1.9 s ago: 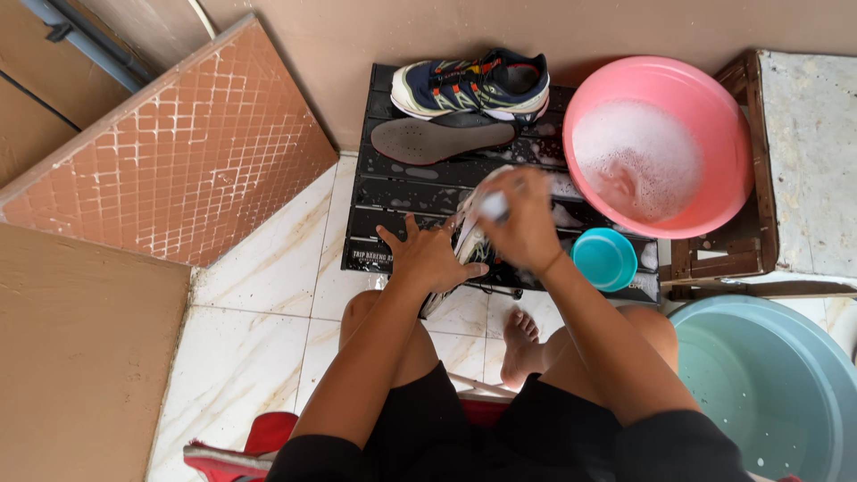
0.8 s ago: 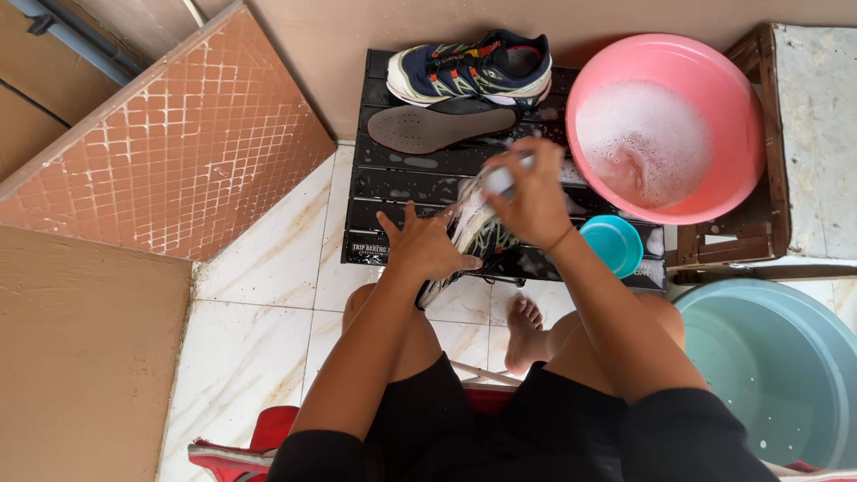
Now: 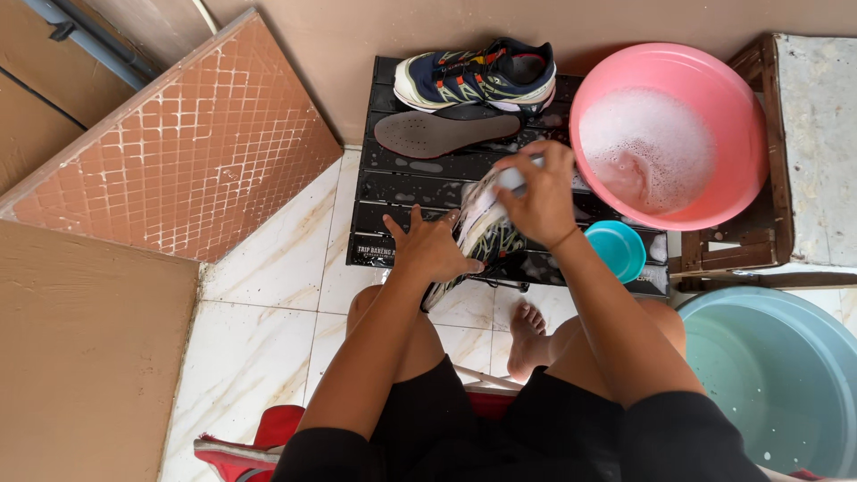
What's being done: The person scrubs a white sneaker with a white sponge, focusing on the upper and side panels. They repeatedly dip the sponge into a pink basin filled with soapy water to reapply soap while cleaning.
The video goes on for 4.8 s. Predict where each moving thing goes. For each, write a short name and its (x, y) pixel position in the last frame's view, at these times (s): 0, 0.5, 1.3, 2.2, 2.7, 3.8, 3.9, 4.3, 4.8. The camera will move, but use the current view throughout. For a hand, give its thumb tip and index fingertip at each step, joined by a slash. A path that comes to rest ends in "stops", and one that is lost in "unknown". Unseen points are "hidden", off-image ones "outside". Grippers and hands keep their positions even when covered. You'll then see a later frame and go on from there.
soapy sneaker with white sole: (482, 230) (480, 231) (467, 238) (477, 232) (477, 231) (485, 226) (464, 227) (483, 229) (481, 227)
white scrubbing brush (sponge): (513, 175) (505, 185) (481, 219) (500, 177) (500, 185) (520, 180) (481, 236) (521, 180) (526, 169)
left hand: (483, 267)/(455, 214) (486, 267)/(453, 215) (484, 269)/(454, 217) (481, 267)/(451, 216) (482, 264)/(453, 215) (486, 263)/(456, 215) (478, 258)/(452, 214) (479, 271)/(452, 216) (470, 279)/(441, 222)
right hand: (498, 190)/(499, 168) (493, 198)/(493, 178) (467, 239)/(461, 218) (487, 190)/(499, 173) (488, 200)/(499, 176) (503, 192)/(524, 170) (472, 256)/(474, 229) (509, 193)/(523, 169) (505, 186)/(532, 150)

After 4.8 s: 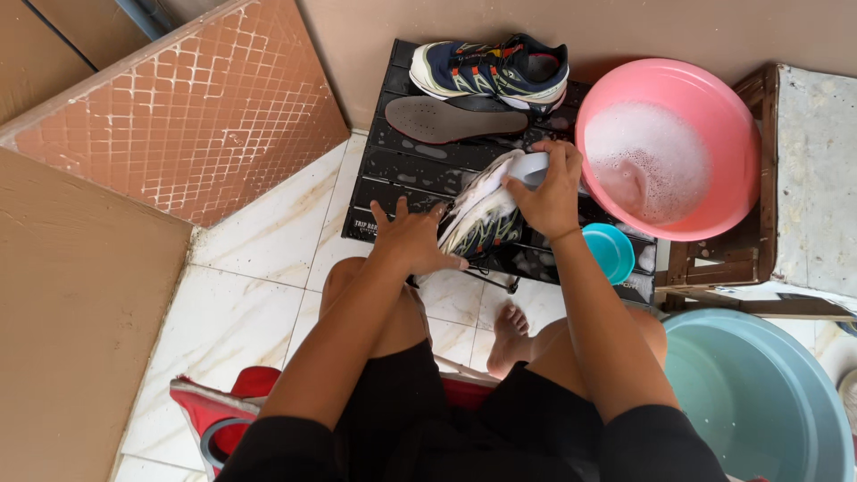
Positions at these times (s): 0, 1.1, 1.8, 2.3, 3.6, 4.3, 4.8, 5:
soapy sneaker with white sole: (479, 217) (459, 217) (472, 222) (472, 222) (460, 225) (460, 224) (463, 222) (470, 221)
white scrubbing brush (sponge): (529, 166) (470, 221) (509, 177) (502, 185) (470, 222) (479, 210) (484, 200) (499, 185)
right hand: (506, 181)/(536, 148) (453, 244)/(471, 211) (494, 187)/(521, 169) (488, 195)/(504, 176) (456, 240)/(463, 223) (467, 224)/(476, 211) (468, 217)/(478, 199) (483, 195)/(501, 183)

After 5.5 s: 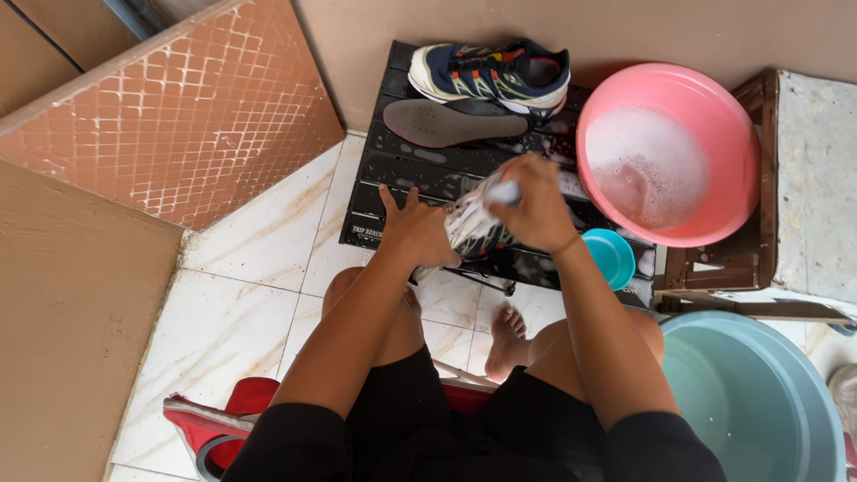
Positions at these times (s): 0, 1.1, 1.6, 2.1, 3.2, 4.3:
soapy sneaker with white sole: (473, 224) (466, 225) (478, 223) (478, 217) (482, 219) (485, 209)
white scrubbing brush (sponge): (502, 193) (488, 193) (508, 175) (517, 162) (523, 173) (606, 165)
left hand: (462, 262)/(450, 212) (460, 262)/(448, 213) (459, 261)/(449, 211) (460, 258)/(445, 213) (465, 262)/(444, 217) (454, 236)/(430, 209)
right hand: (487, 202)/(498, 191) (473, 203)/(490, 180) (495, 183)/(510, 171) (499, 174)/(525, 157) (508, 191)/(528, 161) (585, 161)/(615, 154)

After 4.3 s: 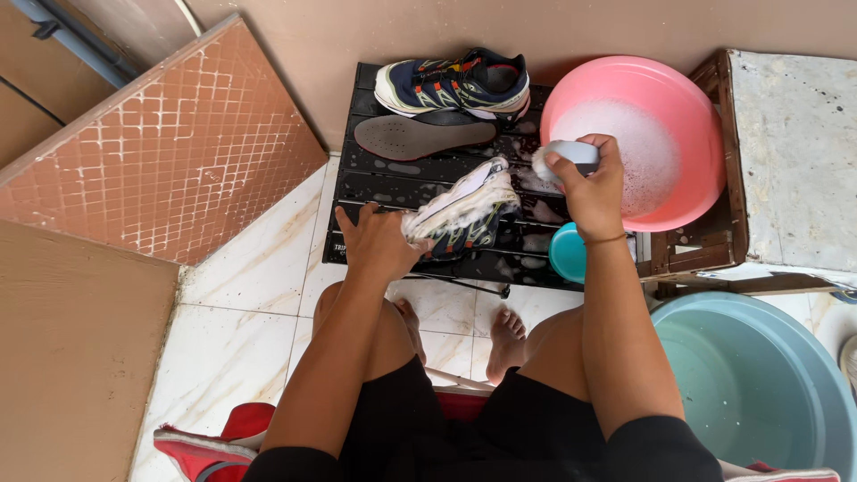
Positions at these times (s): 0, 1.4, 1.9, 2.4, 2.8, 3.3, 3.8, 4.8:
soapy sneaker with white sole: (458, 214) (441, 218) (432, 223) (430, 224) (407, 227) (390, 229) (414, 222) (421, 233)
white scrubbing brush (sponge): (568, 158) (592, 177) (593, 166) (498, 182) (490, 186) (494, 188) (507, 192) (492, 215)
left hand: (429, 244)/(404, 220) (376, 247)/(377, 213) (377, 236)/(373, 183) (446, 264)/(459, 183) (458, 254)/(441, 189) (463, 247)/(459, 191) (469, 239)/(465, 171) (487, 240)/(477, 179)
right hand: (547, 157)/(575, 146) (577, 187)/(601, 173) (580, 172)/(604, 160) (490, 176)/(495, 157) (483, 172)/(492, 169) (487, 171)/(499, 172) (502, 183)/(512, 175) (467, 222)/(493, 193)

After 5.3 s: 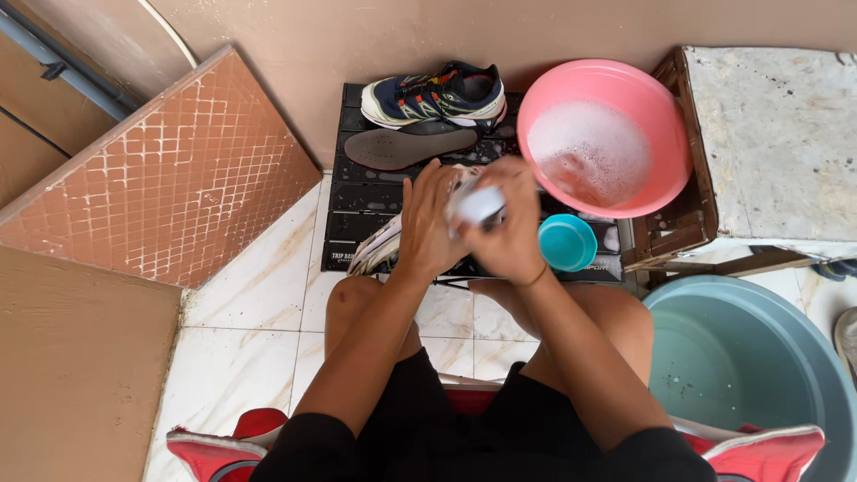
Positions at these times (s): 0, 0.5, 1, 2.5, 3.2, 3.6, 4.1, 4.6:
soapy sneaker with white sole: (408, 228) (423, 226) (425, 225) (428, 227) (417, 228) stops
white scrubbing brush (sponge): (479, 204) (510, 179) (515, 178) (521, 177) (494, 207) (508, 191) (480, 220) (489, 205)
left hand: (476, 220)/(459, 174) (479, 236)/(461, 176) (484, 241)/(467, 180) (498, 258)/(475, 178) (491, 238)/(471, 179) (495, 250)/(471, 180) (481, 234)/(470, 181) (492, 234)/(469, 181)
right hand: (452, 215)/(479, 187) (487, 183)/(517, 170) (495, 181)/(522, 163) (498, 179)/(531, 171) (467, 213)/(503, 197) (484, 193)/(514, 182) (450, 227)/(482, 211) (461, 210)/(493, 193)

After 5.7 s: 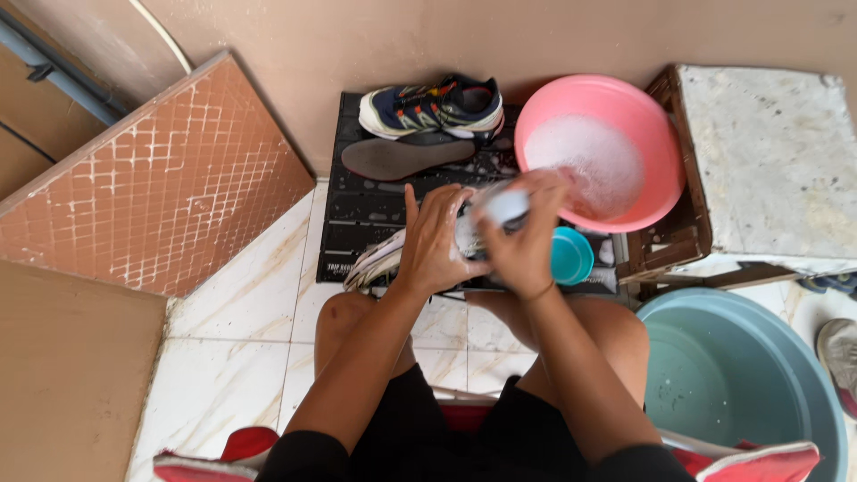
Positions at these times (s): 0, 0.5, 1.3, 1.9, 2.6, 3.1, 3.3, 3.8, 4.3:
white scrubbing brush (sponge): (503, 208) (497, 205) (489, 205) (512, 184) (473, 221) (487, 204) (504, 184) (480, 205) (463, 217)
left hand: (498, 259)/(471, 192) (498, 256)/(466, 188) (486, 239)/(462, 185) (486, 250)/(461, 186) (471, 238)/(461, 189) (480, 232)/(461, 185) (488, 251)/(460, 185) (473, 230)/(460, 180) (473, 238)/(456, 183)
right hand: (476, 209)/(511, 185) (476, 213)/(503, 192) (469, 213)/(495, 193) (487, 191)/(520, 171) (451, 232)/(475, 206) (462, 211)/(492, 189) (481, 189)/(510, 171) (463, 216)/(482, 192) (436, 229)/(457, 204)

